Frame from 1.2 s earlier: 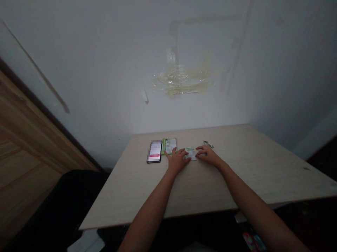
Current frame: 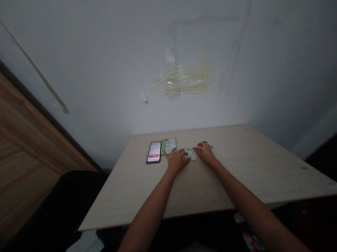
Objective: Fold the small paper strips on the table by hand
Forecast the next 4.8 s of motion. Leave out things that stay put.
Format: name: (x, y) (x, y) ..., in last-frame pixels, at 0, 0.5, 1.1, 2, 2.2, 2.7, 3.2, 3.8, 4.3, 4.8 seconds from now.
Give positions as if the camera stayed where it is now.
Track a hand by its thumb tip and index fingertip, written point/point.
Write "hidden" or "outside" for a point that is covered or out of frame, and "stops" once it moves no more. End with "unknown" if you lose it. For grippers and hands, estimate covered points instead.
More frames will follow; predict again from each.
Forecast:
right hand: (195, 150)/(193, 148) (195, 150)/(193, 147) (195, 152)/(193, 148) (195, 159)/(194, 151) (196, 160)/(193, 151) (196, 160)/(194, 153) (196, 157)/(196, 157) (195, 152)/(194, 151) (195, 150)/(193, 148) (194, 149)/(192, 147)

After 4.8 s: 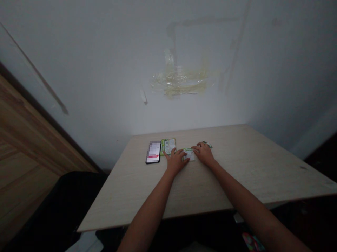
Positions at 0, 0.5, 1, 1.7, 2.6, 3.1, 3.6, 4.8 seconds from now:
right hand: (194, 150)/(192, 147) (194, 151)/(193, 148) (194, 154)/(193, 150) (195, 159)/(193, 153) (196, 157)/(195, 157) (196, 153)/(194, 153) (195, 150)/(192, 149) (194, 152)/(192, 148)

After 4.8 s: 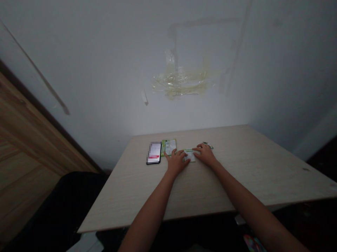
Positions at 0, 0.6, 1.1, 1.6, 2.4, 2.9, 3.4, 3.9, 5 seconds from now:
right hand: (195, 153)/(193, 149) (195, 158)/(194, 151) (195, 161)/(194, 152) (196, 161)/(194, 153) (196, 155)/(195, 155) (195, 151)/(194, 150) (195, 151)/(193, 148) (194, 156)/(192, 151) (193, 160)/(191, 157)

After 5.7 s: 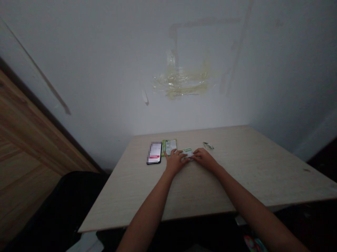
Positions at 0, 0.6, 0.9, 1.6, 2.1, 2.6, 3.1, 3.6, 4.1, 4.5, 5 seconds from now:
right hand: (192, 157)/(191, 158) (198, 155)/(193, 144) (200, 156)/(194, 153) (196, 161)/(194, 156) (196, 160)/(194, 156) (196, 157)/(195, 157) (196, 154)/(196, 152) (196, 154)/(195, 153) (194, 158)/(192, 157) (195, 155)/(193, 154) (195, 154)/(193, 153)

